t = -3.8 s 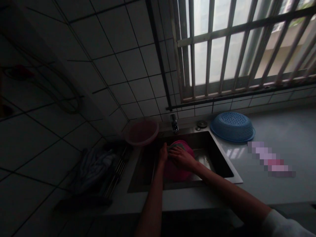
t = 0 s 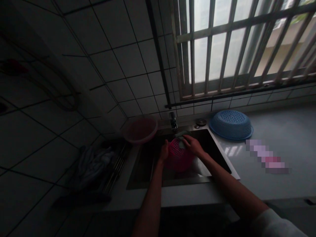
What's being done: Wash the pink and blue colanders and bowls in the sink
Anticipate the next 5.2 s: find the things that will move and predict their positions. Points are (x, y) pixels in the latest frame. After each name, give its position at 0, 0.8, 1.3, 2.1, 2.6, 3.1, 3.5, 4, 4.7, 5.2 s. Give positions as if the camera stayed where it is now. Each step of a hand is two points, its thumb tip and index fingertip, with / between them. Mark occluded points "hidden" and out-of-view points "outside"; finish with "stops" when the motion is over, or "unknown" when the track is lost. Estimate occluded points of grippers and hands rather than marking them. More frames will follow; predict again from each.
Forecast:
pink colander: (180, 155) (177, 155) (178, 153) (177, 155) (177, 154) (178, 153) (178, 160) (179, 157) (175, 149) (174, 150)
green scouring cloth: (181, 140) (180, 140) (183, 140) (179, 141) (178, 143) (180, 139) (169, 151) (172, 147) (186, 134) (182, 137)
left hand: (168, 139)/(174, 147) (163, 140)/(171, 147) (165, 139)/(169, 149) (162, 140)/(167, 146) unknown
right hand: (182, 142)/(180, 137) (181, 142)/(179, 138) (185, 139)/(182, 136) (181, 143)/(177, 139) (181, 143)/(177, 139) (183, 143)/(179, 138) (172, 156)/(166, 152) (174, 154)/(171, 153) (184, 141)/(181, 138) (183, 143)/(179, 143)

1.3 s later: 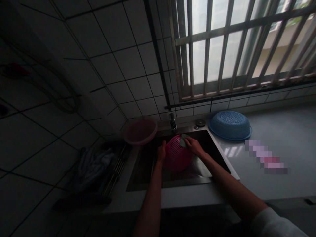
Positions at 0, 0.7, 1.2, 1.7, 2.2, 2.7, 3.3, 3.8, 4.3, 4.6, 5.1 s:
pink colander: (178, 153) (177, 156) (177, 155) (178, 154) (178, 161) (179, 157) (175, 150) (174, 151) (129, 126) (135, 122) (139, 128)
green scouring cloth: (183, 141) (179, 141) (178, 144) (180, 140) (169, 152) (172, 147) (186, 135) (182, 137) hidden hidden hidden
right hand: (185, 139)/(182, 137) (180, 144)/(177, 140) (181, 144)/(177, 140) (183, 143)/(179, 138) (172, 157)/(166, 153) (174, 154)/(171, 154) (184, 142)/(181, 139) (183, 144)/(179, 144) unknown

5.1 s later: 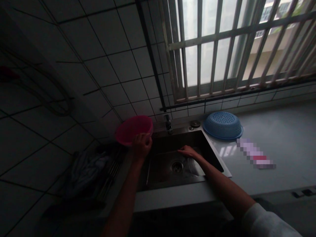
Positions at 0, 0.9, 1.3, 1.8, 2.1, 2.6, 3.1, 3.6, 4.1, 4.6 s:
green scouring cloth: hidden hidden hidden (248, 112) (259, 110) hidden hidden hidden hidden hidden
blue colander: (223, 124) (223, 124) (223, 125) (245, 103) (233, 74) (182, 153) (173, 152) (174, 152) (176, 157) (175, 155)
left hand: (152, 138)/(151, 134) (166, 150)/(168, 150) (166, 149)/(168, 149) (166, 149)/(168, 150) (165, 148)/(164, 145) (157, 144)/(160, 143) (159, 139)/(158, 134) (169, 118)/(171, 116) (166, 135)/(162, 128) (164, 149)/(164, 145)
right hand: (178, 152)/(181, 155) (210, 136)/(213, 137) (216, 133)/(216, 134) (239, 112)/(243, 110) (244, 107)/(250, 106) (196, 142)/(197, 141) (186, 144)/(187, 145) (187, 144)/(187, 144) (186, 146)/(186, 144) (189, 148)/(188, 144)

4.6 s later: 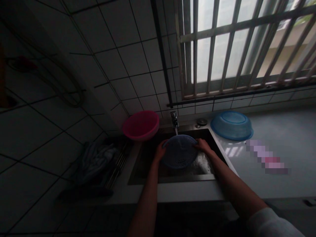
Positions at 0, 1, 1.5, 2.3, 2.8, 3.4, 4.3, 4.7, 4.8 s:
blue colander: (180, 151) (181, 152) (179, 154) (170, 161) (171, 158) (187, 154) (172, 154) stops
left hand: (168, 145)/(169, 141) (165, 135)/(163, 128) (173, 120)/(173, 112) (162, 149)/(164, 146) (165, 147)/(167, 144) (182, 141)/(183, 139) (164, 145)/(164, 142) stops
right hand: (193, 146)/(192, 142) (192, 141)/(192, 140) (190, 143)/(190, 142) (179, 146)/(180, 145) (176, 135)/(176, 139) (175, 122)/(169, 111) (189, 133)/(190, 143) stops

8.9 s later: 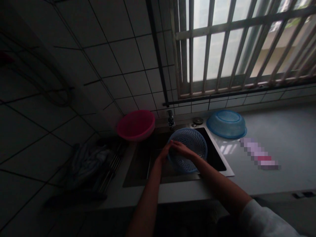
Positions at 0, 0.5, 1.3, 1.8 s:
green scouring cloth: (177, 141) (174, 143) (170, 151) (172, 146)

